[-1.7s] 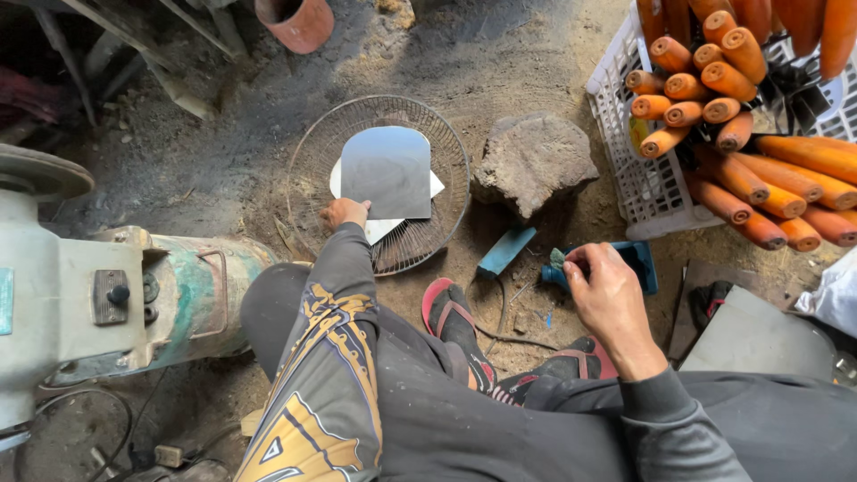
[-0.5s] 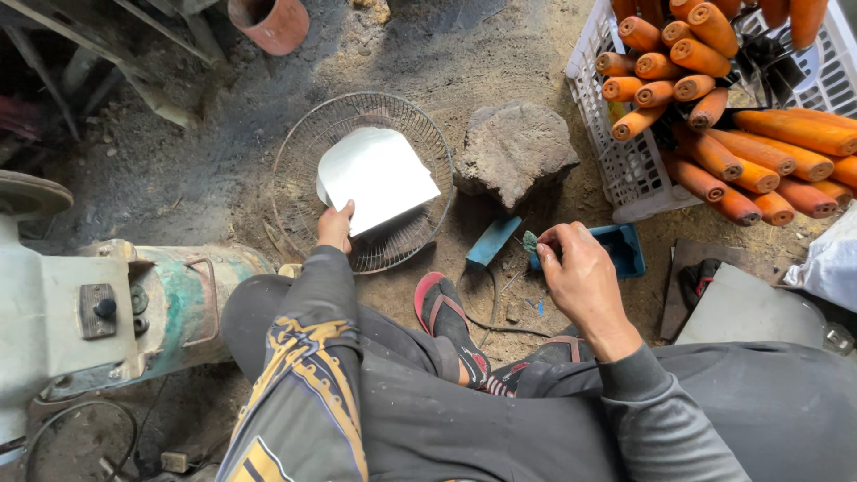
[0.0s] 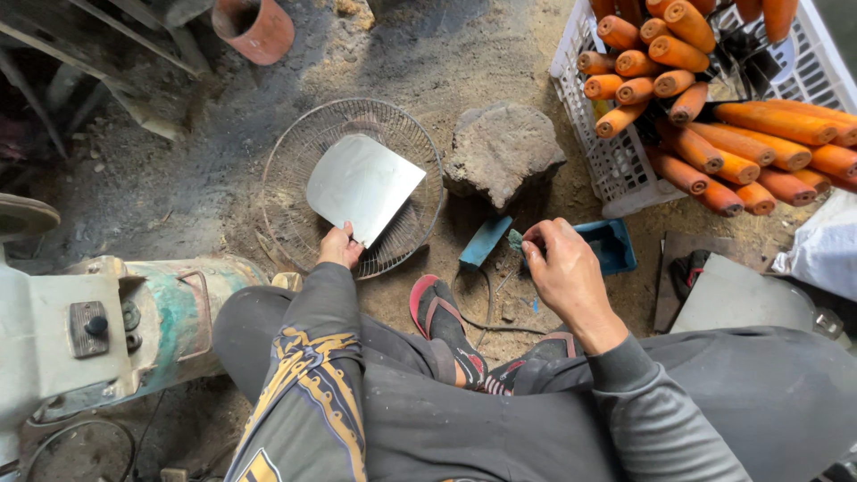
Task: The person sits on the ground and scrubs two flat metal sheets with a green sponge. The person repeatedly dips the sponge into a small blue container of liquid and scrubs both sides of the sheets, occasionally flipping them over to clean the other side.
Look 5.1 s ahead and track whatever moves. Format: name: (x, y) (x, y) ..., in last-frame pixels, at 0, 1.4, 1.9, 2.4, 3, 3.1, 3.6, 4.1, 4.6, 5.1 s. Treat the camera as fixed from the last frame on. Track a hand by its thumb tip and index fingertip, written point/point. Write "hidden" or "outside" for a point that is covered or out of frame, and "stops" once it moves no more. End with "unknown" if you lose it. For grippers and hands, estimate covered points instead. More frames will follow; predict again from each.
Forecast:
flat metal sheet with rounded end: (743, 303) (743, 303) (750, 313) (751, 316) (759, 295) (691, 284) (473, 145) (462, 153) (462, 170) (466, 163)
small green sponge: (516, 240) outside outside outside outside (852, 285) (602, 238) (581, 246) stops
teal sanding block: (485, 240) (485, 240) (485, 240) (485, 240) (485, 240) (485, 240) (485, 240) (485, 240) (503, 253) (436, 191)
left hand: (352, 217)/(352, 216) (660, 303)/(654, 299) (688, 317)/(679, 316) (695, 315)/(685, 314) (749, 297)/(740, 294) (681, 284)/(676, 279) (444, 167)/(449, 157) (442, 159)/(444, 157) (429, 166)/(440, 164) (398, 158)/(444, 162)
right hand: (525, 247)/(532, 244) outside outside outside outside outside (600, 245)/(601, 228) (519, 255)/(526, 237) (496, 264)/(515, 253) (426, 214)/(430, 183)

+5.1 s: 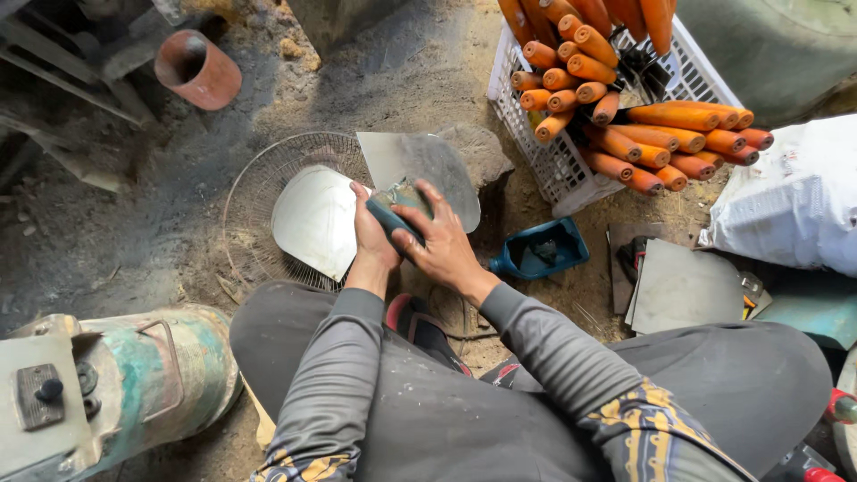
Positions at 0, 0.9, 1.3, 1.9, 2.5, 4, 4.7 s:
flat metal sheet with rounded end: (423, 181) (419, 161) (420, 145) (408, 148) (424, 157) (444, 153) (412, 142)
teal sanding block: (398, 212) (460, 195) (404, 184) (454, 171) (430, 124) (449, 164) (426, 202)
left hand: (354, 183)/(401, 182) (385, 179)/(399, 170) (374, 170)/(404, 169) (379, 173)/(383, 172) (397, 175)/(387, 166) (398, 165)/(393, 183) (348, 163)/(369, 162)
right hand: (393, 235)/(393, 204) (457, 208)/(465, 189) (403, 196)/(405, 171) (448, 183)/(453, 169) (426, 134)/(433, 112) (433, 190)/(470, 141) (423, 206)/(424, 181)

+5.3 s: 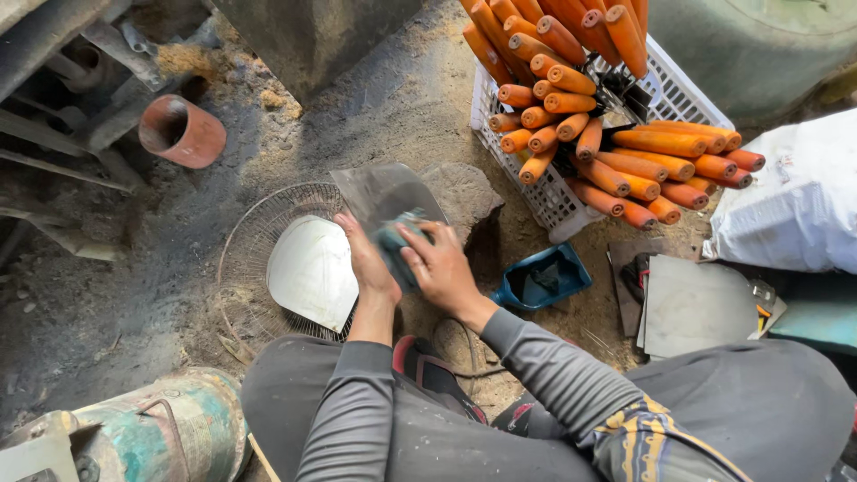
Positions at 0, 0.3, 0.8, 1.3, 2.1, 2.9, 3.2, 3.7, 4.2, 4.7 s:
flat metal sheet with rounded end: (388, 214) (400, 231) (393, 223) (395, 210) (388, 212) (433, 284) (444, 301) (428, 281) (420, 283) (473, 295)
small green sponge: (546, 278) (546, 278) (546, 278) (546, 278) hidden (456, 347) (525, 279) (468, 361) (466, 359) (471, 348)
teal sanding block: (400, 245) (357, 165) (438, 233) (461, 345) stops
left hand: (337, 221)/(353, 198) (362, 206)/(355, 198) (360, 216)/(354, 207) (378, 209)/(384, 217) (358, 227)/(364, 213) (396, 323)/(419, 305) (410, 339)/(431, 314) (383, 332)/(413, 304) (376, 334)/(403, 299) (421, 334)/(448, 308)
right hand: (407, 248)/(402, 223) (360, 174)/(352, 149) (435, 247)/(436, 227) (480, 296)/(490, 293) (528, 276)/(528, 276) (461, 352)/(458, 338) (521, 278)/(520, 269) (477, 359)/(473, 344) (477, 359)/(473, 347) (483, 340)/(478, 325)

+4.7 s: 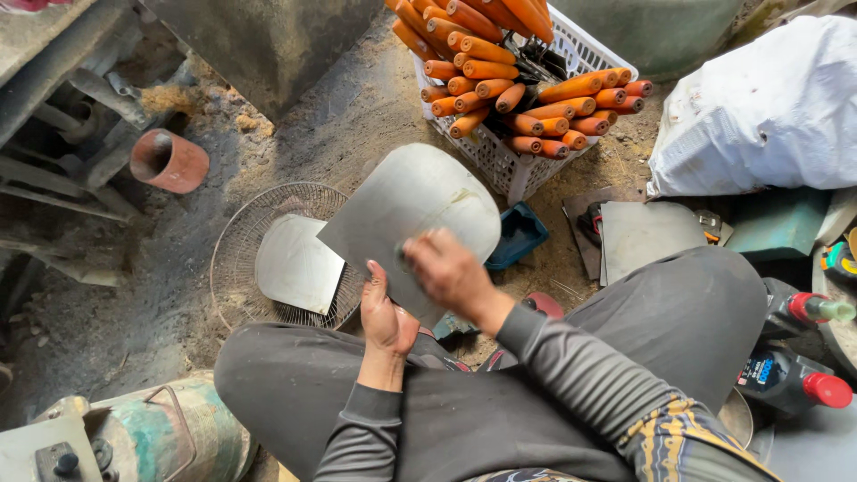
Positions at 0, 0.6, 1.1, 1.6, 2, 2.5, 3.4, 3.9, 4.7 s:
flat metal sheet with rounded end: (412, 225) (400, 228) (445, 233) (433, 231) (455, 239) (470, 250) (455, 255) (435, 248) (420, 234)
small green sponge: (403, 252) (474, 206) (384, 251) (393, 277) (374, 267) (378, 204) (455, 178) (494, 168) (501, 198)
left hand: (370, 261)/(394, 241) (360, 264)/(380, 239) (406, 273)/(414, 256) (372, 265)/(410, 261) (371, 276)/(411, 250) (422, 280)/(413, 245) (432, 281)/(409, 242) (414, 282)/(391, 246) (399, 277)/(371, 243)
right hand: (421, 255)/(414, 242) (474, 213)/(477, 210) (407, 256)/(397, 239) (408, 300)/(398, 280) (394, 285)/(382, 265) (383, 224)/(383, 216) (450, 187)/(455, 189) (495, 174)/(502, 176) (498, 207)/(505, 209)

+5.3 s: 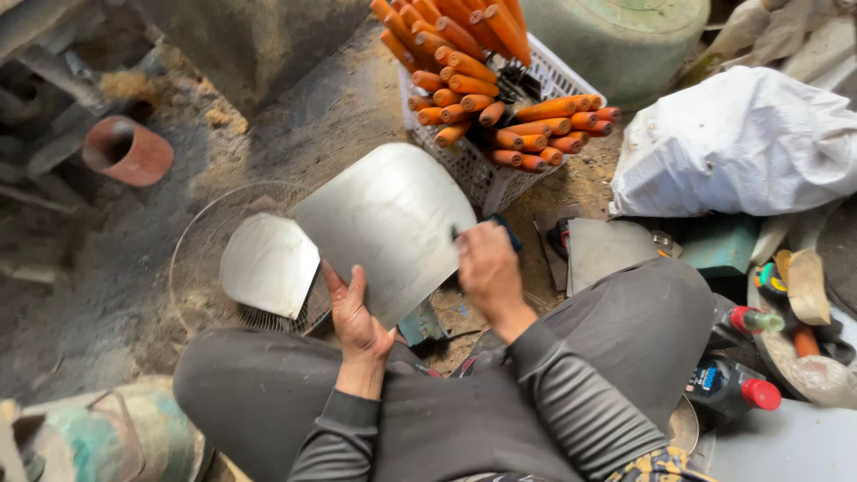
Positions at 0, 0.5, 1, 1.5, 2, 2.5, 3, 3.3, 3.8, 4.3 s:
flat metal sheet with rounded end: (386, 230) (403, 223) (401, 223) (412, 235) (403, 238) (438, 246) (432, 255) (417, 287) (349, 226) (356, 231)
small green sponge: (455, 234) (382, 284) (395, 292) (441, 183) (454, 179) (394, 189) (471, 205) (453, 233) (460, 238) hidden
left hand: (358, 268)/(337, 242) (362, 264)/(369, 244) (359, 262)/(368, 242) (385, 268)/(391, 246) (374, 269)/(382, 250) (401, 273)/(402, 249) (379, 268)/(376, 224) (369, 290)/(414, 265) (327, 232)/(334, 227) (312, 237)/(328, 227)
right hand: (460, 237)/(463, 240) (396, 288)/(393, 279) (410, 292)/(409, 286) (441, 191)/(446, 196) (453, 180)/(459, 186) (403, 197)/(405, 193) (475, 203)/(477, 206) (459, 231)/(463, 237) (459, 239)/(462, 237) (462, 239)/(467, 239)

